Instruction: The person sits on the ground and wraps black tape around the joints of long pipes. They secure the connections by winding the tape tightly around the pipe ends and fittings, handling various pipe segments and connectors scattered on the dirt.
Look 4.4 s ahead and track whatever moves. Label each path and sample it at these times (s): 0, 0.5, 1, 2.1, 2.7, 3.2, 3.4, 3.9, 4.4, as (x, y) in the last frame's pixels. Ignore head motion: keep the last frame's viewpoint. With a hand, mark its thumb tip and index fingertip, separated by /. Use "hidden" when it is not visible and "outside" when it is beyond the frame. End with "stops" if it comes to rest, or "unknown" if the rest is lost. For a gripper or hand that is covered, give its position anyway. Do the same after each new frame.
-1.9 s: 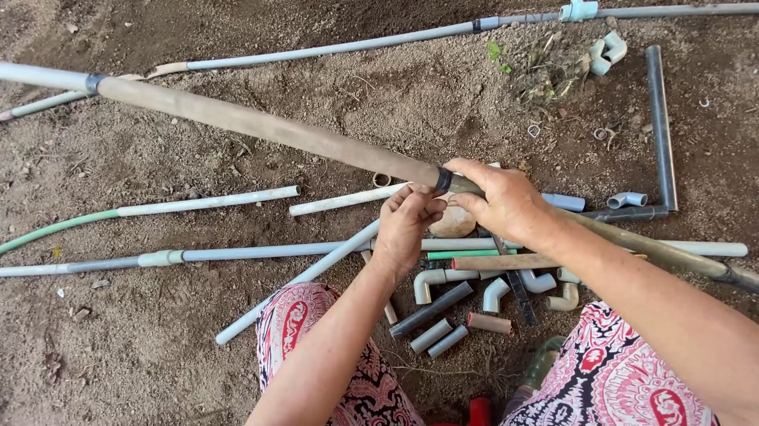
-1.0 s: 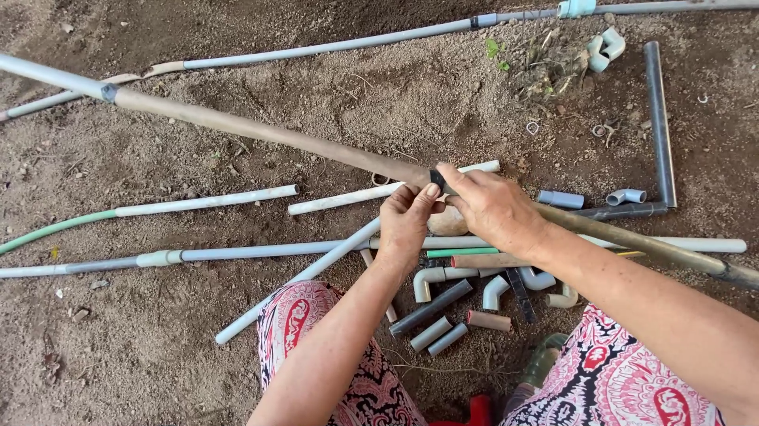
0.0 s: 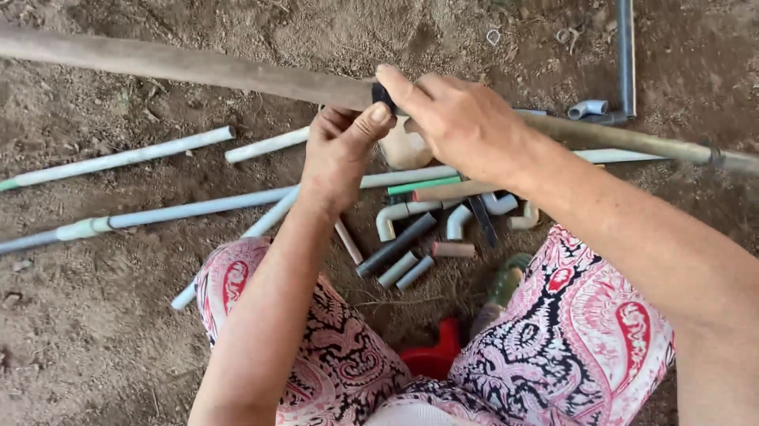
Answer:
long jointed pipe with tan hose section: (375, 96) (382, 104) (382, 98) (402, 91) (421, 50) (403, 79) (396, 84) (394, 96) (400, 91)
black tape strip: hidden hidden hidden hidden (384, 143) (373, 103) (358, 109) (336, 78) (369, 140)
left hand: (384, 109)/(389, 104) (393, 110)/(394, 109) (384, 145)/(386, 150) (367, 206)/(374, 201) (367, 132)/(365, 122) (345, 99)/(345, 100) (349, 96)/(353, 87) (334, 92)/(335, 88) (387, 140)/(379, 132)
right hand: (430, 118)/(379, 74) (413, 129)/(382, 81) (413, 104)/(396, 100) (439, 95)/(412, 65) (451, 68)/(423, 30) (400, 109)/(401, 65) (401, 109)/(393, 74) (402, 119)/(392, 96) (407, 118)/(402, 100)

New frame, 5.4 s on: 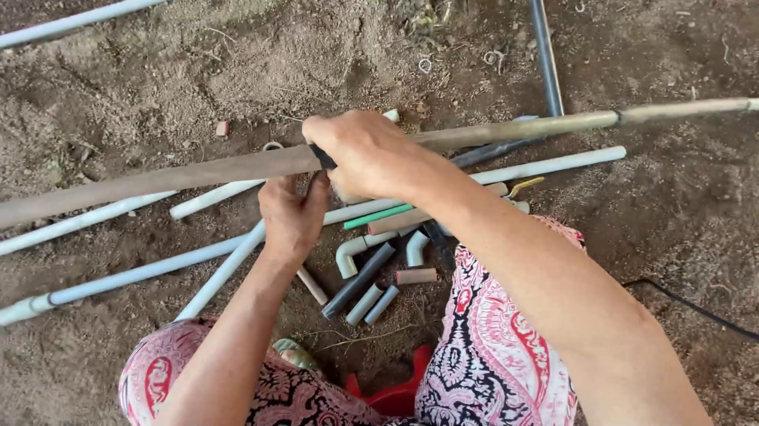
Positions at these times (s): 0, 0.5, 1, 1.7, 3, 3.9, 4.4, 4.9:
long jointed pipe with tan hose section: (313, 157) (332, 153) (328, 172) (326, 172) (325, 158) (324, 152) (326, 159) (324, 150)
black tape strip: (320, 180) (323, 176) (315, 146) (333, 166) (338, 156) (337, 154) (338, 157) (336, 146)
left hand: (320, 174)/(322, 174) (300, 155)/(296, 139) (305, 142)/(309, 143) (318, 155)/(326, 147) (336, 167)/(341, 157) (342, 177)/(348, 178) (334, 170)/(339, 180) (346, 183)/(330, 162)
right hand: (338, 179)/(322, 158) (347, 181)/(331, 157) (333, 204)/(322, 172) (335, 199)/(327, 169) (340, 176)/(326, 146) (344, 164)/(324, 135) (341, 174)/(322, 150) (342, 164)/(326, 143)

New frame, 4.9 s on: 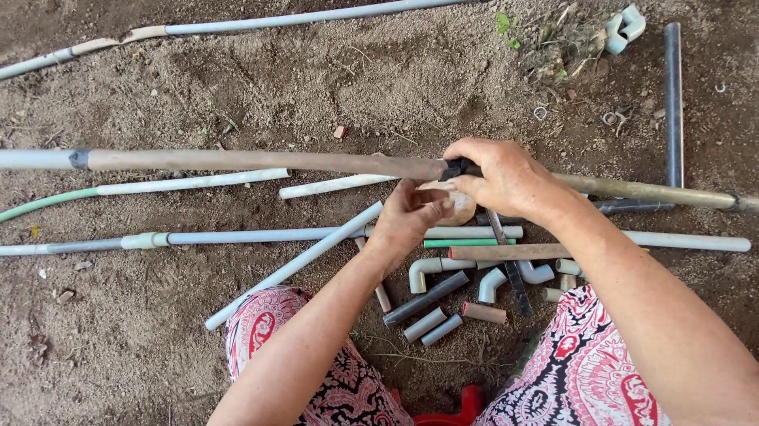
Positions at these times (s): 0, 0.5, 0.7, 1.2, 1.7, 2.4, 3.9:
long jointed pipe with tan hose section: (445, 169) (441, 185) (436, 189) (433, 192) (436, 194) (438, 199) (421, 174)
black tape strip: (457, 168) (453, 182) (443, 189) (441, 192) (444, 194) (445, 201) (428, 172)
left hand: (452, 203)/(440, 182) (445, 181)/(441, 185) (439, 178)/(432, 186) (438, 183)/(428, 187) (442, 188)/(438, 187) (441, 188)/(438, 186) (437, 176)/(421, 159)
right hand: (458, 185)/(447, 164) (456, 199)/(441, 178) (467, 192)/(454, 190) (462, 186)/(448, 194) (451, 179)/(436, 183) (448, 188)/(440, 184) (455, 207)/(458, 189)

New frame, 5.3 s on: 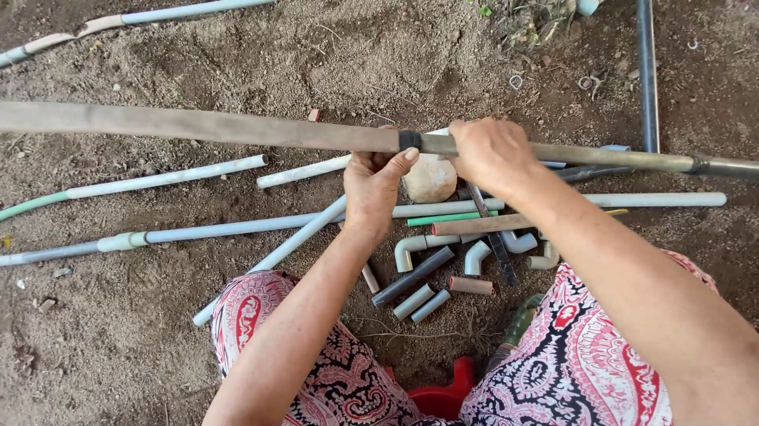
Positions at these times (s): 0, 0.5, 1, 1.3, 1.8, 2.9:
long jointed pipe with tan hose section: (402, 141) (395, 140) (382, 137) (358, 145) (312, 138) (185, 122)
black tape strip: (409, 141) (402, 139) (388, 136) (362, 143) (316, 138) (192, 122)
left hand: (416, 149)/(395, 131) (407, 144)/(393, 120) (396, 140)/(381, 121) (390, 139)/(381, 129) (336, 124)/(323, 120) (245, 99)/(266, 104)
right hand: (461, 164)/(462, 157) (457, 164)/(455, 150) (455, 171)/(467, 158) (433, 158)/(439, 153) (507, 152)/(508, 114) (450, 140)/(458, 133)

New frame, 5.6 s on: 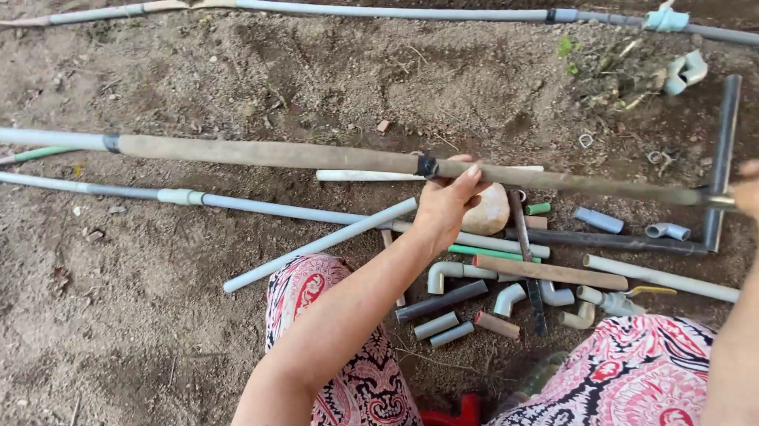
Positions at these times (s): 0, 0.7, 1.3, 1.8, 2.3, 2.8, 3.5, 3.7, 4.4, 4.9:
long jointed pipe with tan hose section: (422, 166) (437, 167) (439, 172) (449, 164) (458, 166) (469, 172) (478, 172) (472, 180) (482, 171) (478, 164)
black tape strip: (427, 166) (441, 167) (448, 172) (458, 162) (466, 165) (476, 172) (485, 170) (479, 174) (489, 170) (484, 164)
left hand: (474, 170)/(467, 158) (489, 178)/(484, 170) (479, 171)/(467, 169) (450, 148)/(459, 153) (463, 168)/(456, 152) (470, 181)/(467, 155) (488, 183)/(475, 165) (491, 183)/(474, 176) (503, 185)/(472, 148) (493, 178)/(478, 151)
right hand: (714, 169)/(733, 152) (444, 181)/(454, 162) (466, 147)/(463, 150) (470, 136)/(471, 139) (468, 140)/(474, 143) (473, 150)/(475, 166) (483, 151)/(483, 171) (481, 160)/(481, 176) (492, 159)/(496, 171) (518, 182)/(502, 159)

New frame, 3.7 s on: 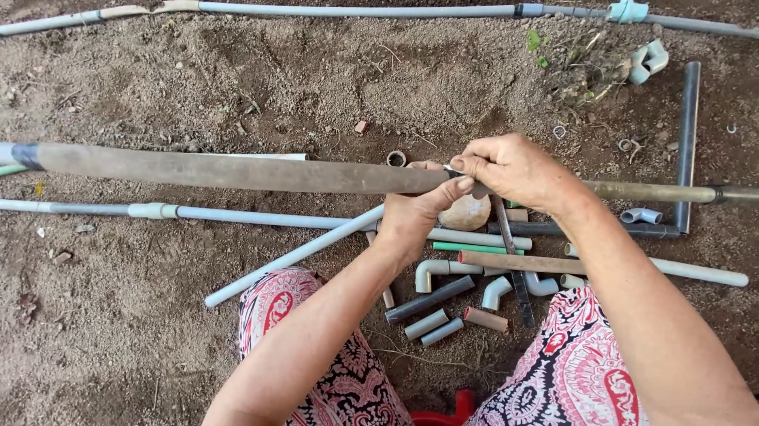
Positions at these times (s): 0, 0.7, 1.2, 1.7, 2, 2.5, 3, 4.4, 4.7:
long jointed pipe with tan hose section: (448, 181) (458, 171) (454, 165) (451, 159) (448, 161) (447, 157) (441, 160) stops
black tape strip: (455, 174) (464, 170) (460, 164) (457, 158) (454, 159) (454, 156) (449, 158) stops
left hand: (468, 182)/(451, 176) (478, 185)/(447, 148) (469, 178)/(453, 151) (467, 171)/(450, 148) (464, 171)/(449, 148) (461, 163)/(444, 140) (456, 159)/(439, 139) (438, 147)/(432, 146) (439, 148)/(433, 146)
right hand: (456, 160)/(457, 176) (466, 160)/(471, 170) (494, 181)/(477, 159) (487, 178)/(484, 153) (484, 179)/(474, 165) (485, 187)/(477, 158) (490, 185)/(487, 165) (467, 173)/(462, 164) (464, 164)/(459, 157)

